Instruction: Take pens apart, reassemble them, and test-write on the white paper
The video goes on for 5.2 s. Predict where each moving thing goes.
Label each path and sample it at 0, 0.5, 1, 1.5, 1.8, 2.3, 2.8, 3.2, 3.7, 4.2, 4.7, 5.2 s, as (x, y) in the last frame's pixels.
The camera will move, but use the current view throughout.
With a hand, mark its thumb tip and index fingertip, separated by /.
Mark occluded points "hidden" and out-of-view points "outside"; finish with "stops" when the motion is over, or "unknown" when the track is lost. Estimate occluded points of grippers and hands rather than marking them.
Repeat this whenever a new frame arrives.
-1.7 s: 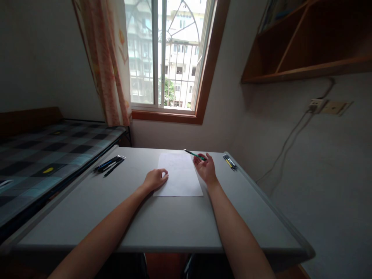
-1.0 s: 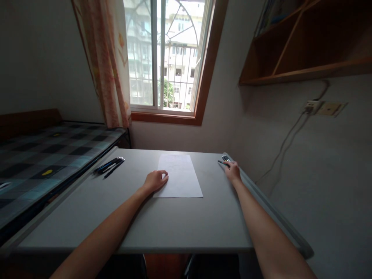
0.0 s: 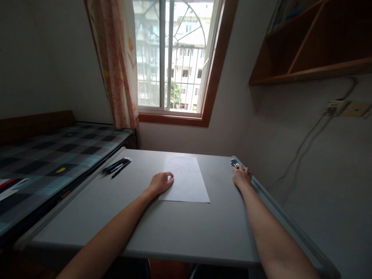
white sheet of paper: (184, 177) (184, 177) (184, 177) (184, 177) (184, 177) (184, 177) (184, 177) (184, 177) (177, 173) (176, 174) (166, 173) (160, 172)
left hand: (173, 179)/(173, 178) (173, 179)/(173, 178) (173, 179)/(173, 178) (173, 180)/(173, 178) (173, 179)/(172, 178) (173, 179)/(172, 178) (173, 180)/(173, 178) (173, 179)/(173, 177) (168, 174)/(165, 176) (174, 178)/(173, 174) (168, 175)/(164, 175) (163, 172)/(158, 174)
right hand: (236, 172)/(233, 171) (239, 175)/(243, 176) (240, 174)/(241, 175) (240, 174)/(242, 176) (240, 174)/(242, 175) (234, 173)/(236, 173) (235, 174)/(237, 173) (235, 172)/(235, 168) (203, 167)/(202, 167) (196, 171)/(196, 169) (195, 174)/(196, 171) (195, 175)/(196, 171)

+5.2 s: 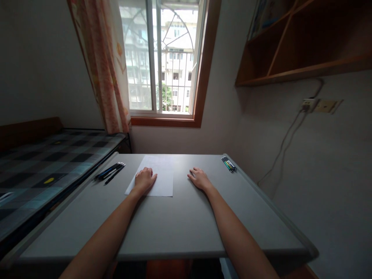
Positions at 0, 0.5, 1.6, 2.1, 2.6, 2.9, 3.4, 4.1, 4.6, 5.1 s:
black pen: (115, 175) (115, 175) (115, 175) (115, 175) (115, 175) (115, 174) (117, 173) (174, 171) (174, 168) (173, 167)
left hand: (157, 174)/(152, 176) (155, 175)/(152, 176) (153, 175)/(150, 174) (158, 170)/(156, 176) (141, 168)/(140, 169) (122, 170)/(121, 170) (123, 167)/(123, 170) (172, 174)/(171, 174) (168, 171)/(167, 167) (164, 170)/(164, 166)
right hand: (188, 175)/(190, 171) (189, 176)/(190, 171) (189, 177)/(190, 171) (189, 177)/(190, 171) (189, 177)/(190, 172) (188, 177)/(189, 172) (188, 177)/(189, 172) (190, 163)/(184, 169) (187, 166)/(185, 168) (187, 167)/(186, 167)

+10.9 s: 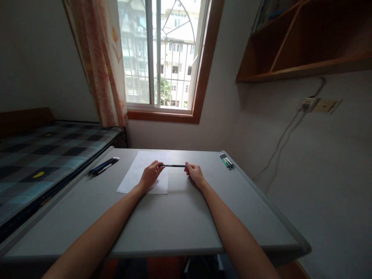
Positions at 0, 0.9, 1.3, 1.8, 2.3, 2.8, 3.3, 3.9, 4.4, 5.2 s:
right hand: (186, 162)/(185, 172) (185, 164)/(183, 171) (186, 161)/(183, 168) (185, 163)/(184, 168) (185, 164)/(185, 166) stops

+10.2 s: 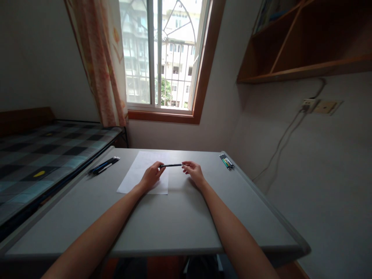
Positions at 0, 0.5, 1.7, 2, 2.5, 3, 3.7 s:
left hand: (165, 168)/(164, 169) (165, 168)/(164, 169) (165, 168)/(164, 169) (165, 168)/(164, 169) (165, 168)/(165, 169) (166, 171)/(172, 169) (163, 173)/(177, 167)

